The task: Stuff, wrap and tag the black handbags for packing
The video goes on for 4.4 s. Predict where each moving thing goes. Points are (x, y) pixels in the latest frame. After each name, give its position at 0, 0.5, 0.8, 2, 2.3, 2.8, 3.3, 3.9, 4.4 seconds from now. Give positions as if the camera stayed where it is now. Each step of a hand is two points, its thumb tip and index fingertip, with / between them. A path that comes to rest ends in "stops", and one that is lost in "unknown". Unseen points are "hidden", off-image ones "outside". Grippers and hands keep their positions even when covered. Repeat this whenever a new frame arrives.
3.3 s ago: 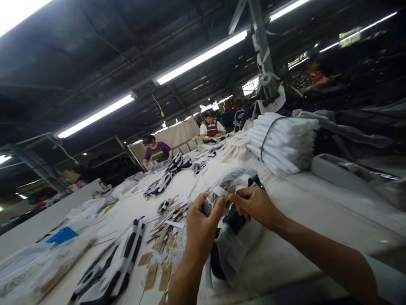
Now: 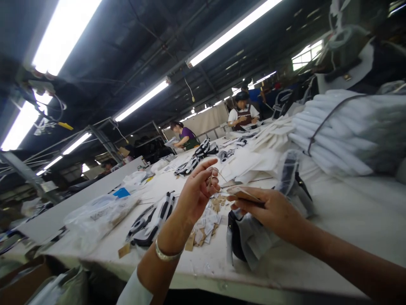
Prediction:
brown hang tag with string: (244, 197) (259, 219) (301, 258) (267, 231) (252, 228) (247, 227) hidden hidden hidden
left hand: (216, 170)/(215, 160) (256, 180)/(256, 173) (253, 192)/(256, 185) (233, 198)/(233, 204) (217, 193)/(222, 198) (229, 204)/(232, 193) (226, 200)/(236, 197) (233, 214)/(236, 191) (235, 220)/(244, 189)
right hand: (234, 201)/(226, 200) (267, 213)/(258, 181) (276, 214)/(267, 221) (258, 232)/(253, 213) (267, 232)/(261, 224) (264, 239)/(240, 227) (244, 210)/(239, 208) (244, 208)/(234, 199) (241, 211)/(235, 220)

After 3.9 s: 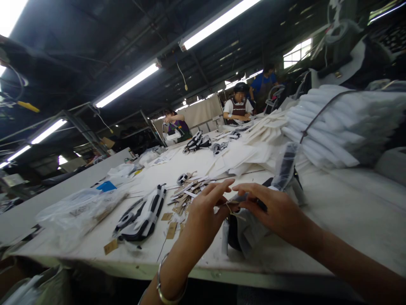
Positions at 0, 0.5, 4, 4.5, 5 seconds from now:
black handbag wrapped in tissue and tape: (255, 222) (265, 221) hidden hidden hidden
left hand: (233, 206)/(237, 181) (235, 211)/(249, 179) unknown
right hand: (244, 199)/(234, 191) (242, 202)/(236, 212) outside unknown

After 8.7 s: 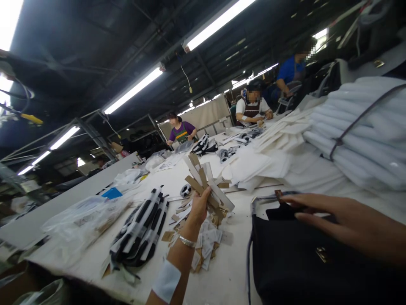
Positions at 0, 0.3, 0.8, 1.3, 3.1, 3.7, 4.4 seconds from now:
black handbag with gold clasp: (317, 258) (318, 258) (318, 258) (318, 258) (318, 258) (311, 259) (310, 263)
bunch of cardboard strips: (206, 185) (208, 183) (219, 201) (212, 188) (201, 199) stops
left hand: (210, 186)/(209, 184) (211, 186)/(211, 184) (226, 208)/(222, 199) (209, 178)/(210, 176) (284, 279)/(286, 254) outside/(319, 260) outside/(343, 295)
right hand: (286, 207)/(272, 194) (220, 186)/(219, 175) (217, 208)/(212, 196) (214, 195)/(207, 173) unknown

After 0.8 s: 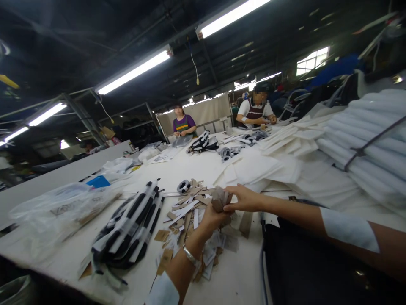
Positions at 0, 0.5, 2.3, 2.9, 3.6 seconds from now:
black handbag with gold clasp: (330, 267) (330, 267) (330, 267) (334, 278) (328, 281)
bunch of cardboard strips: (219, 202) (214, 187) (202, 198) stops
left hand: (235, 212)/(230, 200) (223, 177)/(221, 174) outside/(326, 278) outside/(359, 286) outside
right hand: (225, 210)/(218, 197) (226, 196)/(218, 171) unknown

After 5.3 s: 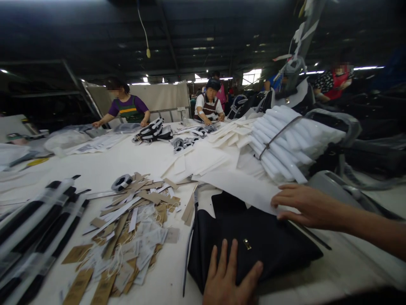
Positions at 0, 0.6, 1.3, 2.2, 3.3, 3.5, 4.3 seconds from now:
black handbag with gold clasp: (247, 241) (247, 252) (247, 244) (242, 234) (244, 228) (242, 232) (245, 233)
white tissue sheet: (244, 188) (228, 216) (242, 244) (241, 234) (243, 230) (242, 235) (245, 236)
left hand: (260, 290)/(263, 262) (256, 296)/(263, 264) outside/(257, 280) (247, 264)/(245, 241) (236, 259)/(237, 231) (237, 265)/(238, 232) (245, 267)/(243, 236)
right hand: (275, 209)/(273, 207) (271, 223)/(242, 212) (274, 280)/(249, 254) (270, 244)/(246, 236) (266, 247)/(246, 228) (267, 251)/(247, 231) (272, 253)/(248, 237)

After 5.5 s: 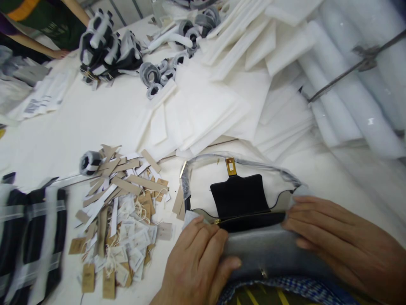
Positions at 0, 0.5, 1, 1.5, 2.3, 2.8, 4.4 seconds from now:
black handbag with gold clasp: (254, 241) (253, 244) (257, 247) (267, 268) (261, 271) (262, 270) (254, 230)
white tissue sheet: (257, 252) (253, 248) (261, 252) (272, 272) (270, 286) (275, 289) (295, 243)
left hand: (236, 256)/(230, 236) (229, 221)/(226, 208) (242, 238)/(246, 224) (261, 302)/(264, 255) (262, 302)/(263, 261) (264, 304)/(260, 262) unknown
right hand: (296, 236)/(274, 226) (268, 206)/(256, 200) (275, 215)/(261, 211) (263, 202)/(251, 189) (274, 272)/(254, 260) (271, 298)/(255, 266) (258, 262)/(265, 267)

